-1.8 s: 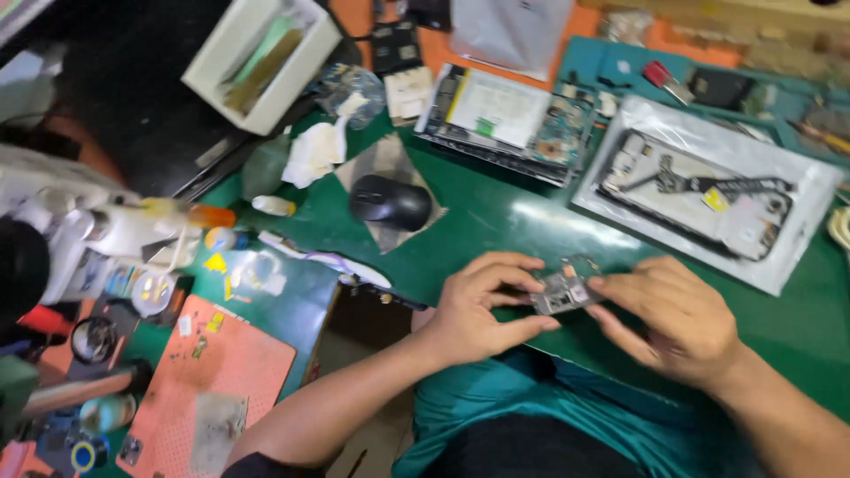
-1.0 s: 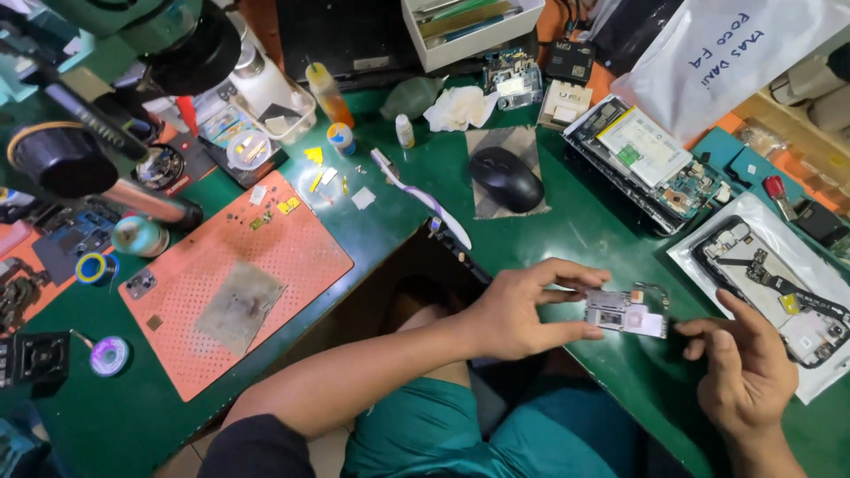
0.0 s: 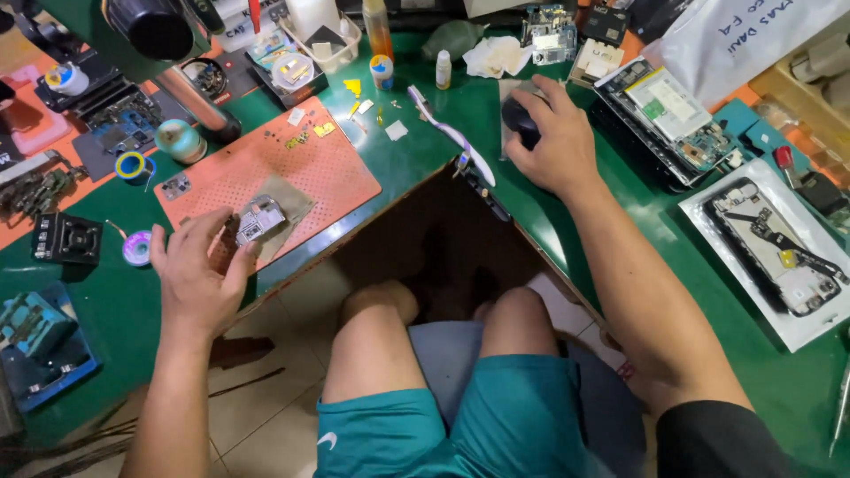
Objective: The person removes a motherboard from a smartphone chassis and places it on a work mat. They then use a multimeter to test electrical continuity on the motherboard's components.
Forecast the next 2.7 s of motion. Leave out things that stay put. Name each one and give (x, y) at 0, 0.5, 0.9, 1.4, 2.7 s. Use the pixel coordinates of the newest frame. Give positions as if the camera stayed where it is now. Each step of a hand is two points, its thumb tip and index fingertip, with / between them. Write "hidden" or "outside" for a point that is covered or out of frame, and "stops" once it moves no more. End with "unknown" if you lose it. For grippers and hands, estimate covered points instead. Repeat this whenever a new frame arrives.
left hand: (253, 246)/(231, 218) (253, 252)/(230, 222) (255, 257)/(227, 219) (247, 255)/(211, 220) (241, 245)/(213, 210)
right hand: (516, 134)/(517, 93) (519, 132)/(520, 102) (517, 132)/(516, 101) (515, 133)/(524, 80) (522, 133)/(539, 78)

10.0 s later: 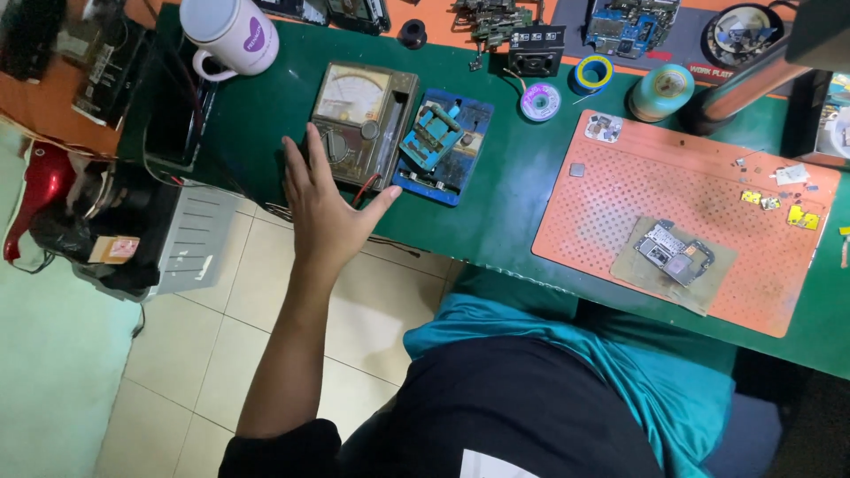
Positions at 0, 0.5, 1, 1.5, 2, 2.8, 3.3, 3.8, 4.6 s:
red multimeter probe: hidden hidden hidden hidden (727, 466) outside outside (831, 388) (770, 444)
black multimeter probe: hidden hidden hidden hidden (717, 430) (568, 269) (609, 274) (671, 376) (681, 394)
left hand: (397, 193)/(305, 124) (398, 246)/(378, 233) (429, 327)/(453, 334) (320, 327)/(358, 330) (615, 383)/(668, 326) (617, 291)/(623, 272) (631, 301)/(632, 291) (643, 371)/(666, 353) (658, 387)/(689, 386)

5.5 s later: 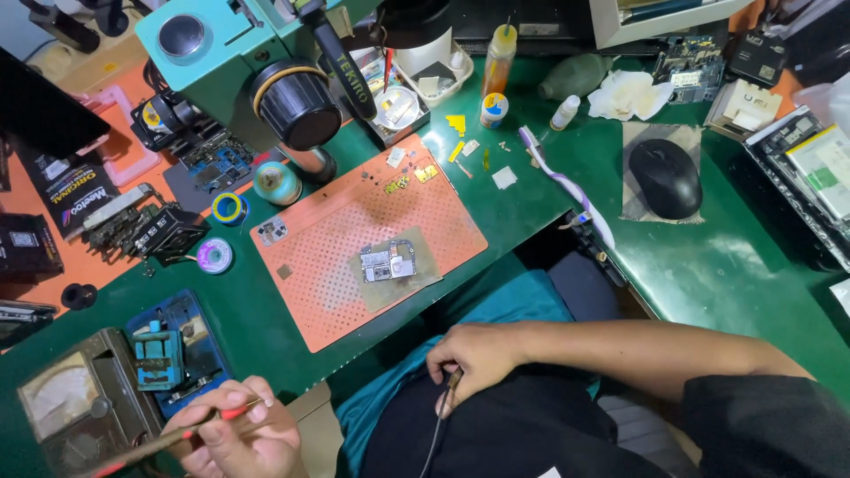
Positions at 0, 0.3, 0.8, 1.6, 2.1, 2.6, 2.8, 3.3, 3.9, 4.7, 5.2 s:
smartphone motherboard: (388, 260) (388, 260) (387, 263) (408, 264) (407, 258) (406, 257) (405, 256) (398, 257) stops
red multimeter probe: (179, 436) (175, 438) (233, 374) (282, 305) (316, 298) (323, 302) (323, 302) (322, 298) (327, 299) stops
black multimeter probe: (449, 392) (458, 416) (437, 283) (418, 232) (422, 228) (421, 227) (422, 227) (427, 236) (427, 240) (452, 295) (459, 301)
left hand: (210, 426)/(205, 414) (203, 422)/(199, 414) (264, 339)/(283, 326) (326, 278)/(326, 271) (346, 276)/(348, 268) (356, 277)/(354, 272) (356, 278)/(352, 269) (359, 279)/(355, 263) (364, 287)/(362, 270) stops
right hand: (449, 413)/(443, 380) (424, 418)/(442, 401) (408, 316)/(397, 281) (400, 260)/(403, 251) (409, 255)/(407, 243) (406, 252)/(402, 245) (406, 254)/(404, 245) (410, 255)/(404, 251) (413, 262)/(403, 251) (411, 281)/(404, 265) (413, 290)/(400, 273)

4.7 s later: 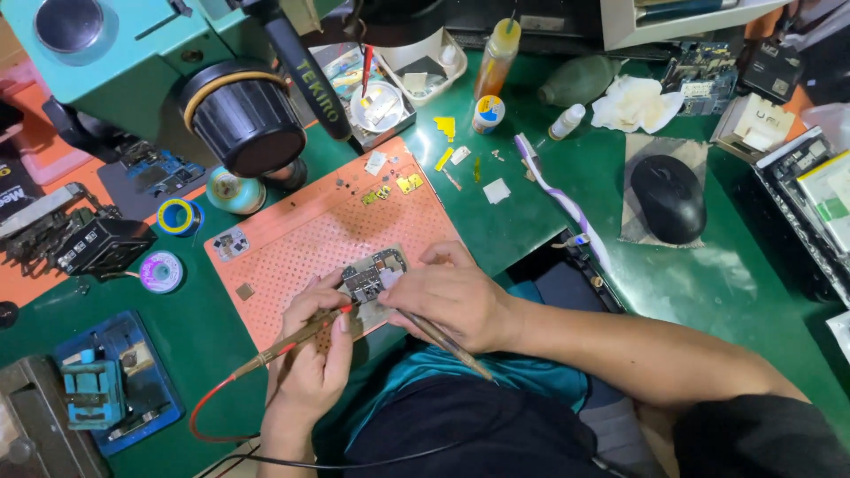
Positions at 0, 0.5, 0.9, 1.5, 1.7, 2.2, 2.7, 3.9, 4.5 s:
black multimeter probe: (438, 337) (446, 341) (442, 343) (415, 335) stops
right hand: (391, 319)/(383, 302) (393, 327)/(379, 308) (393, 323)/(378, 306) (376, 327)/(367, 309) stops

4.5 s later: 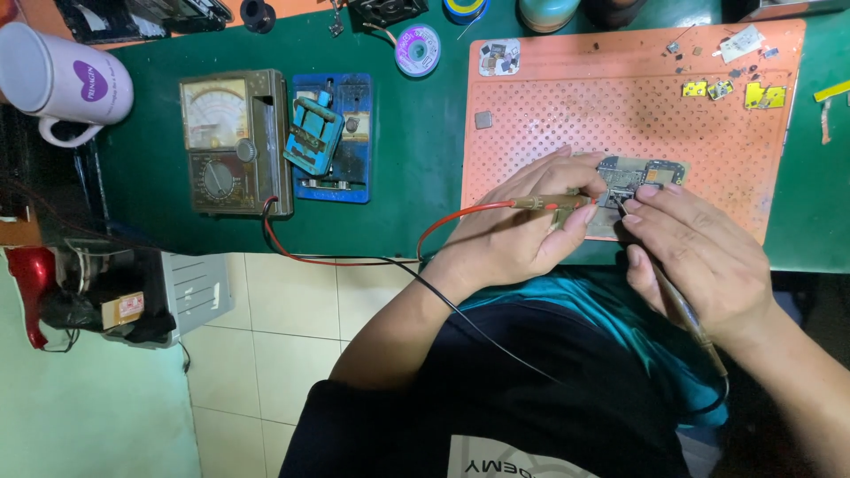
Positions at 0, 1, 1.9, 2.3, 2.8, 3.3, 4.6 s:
black multimeter probe: (672, 289) (705, 313) (703, 314) (702, 312) (696, 298) (688, 294) (679, 298)
left hand: (590, 212)/(599, 184) (600, 214)/(612, 189) stops
right hand: (630, 249)/(630, 227) (663, 255)/(661, 230) (656, 262)/(658, 234) (657, 261)/(657, 232) (656, 254)/(648, 227) (646, 250)/(643, 226) (635, 254)/(632, 226)

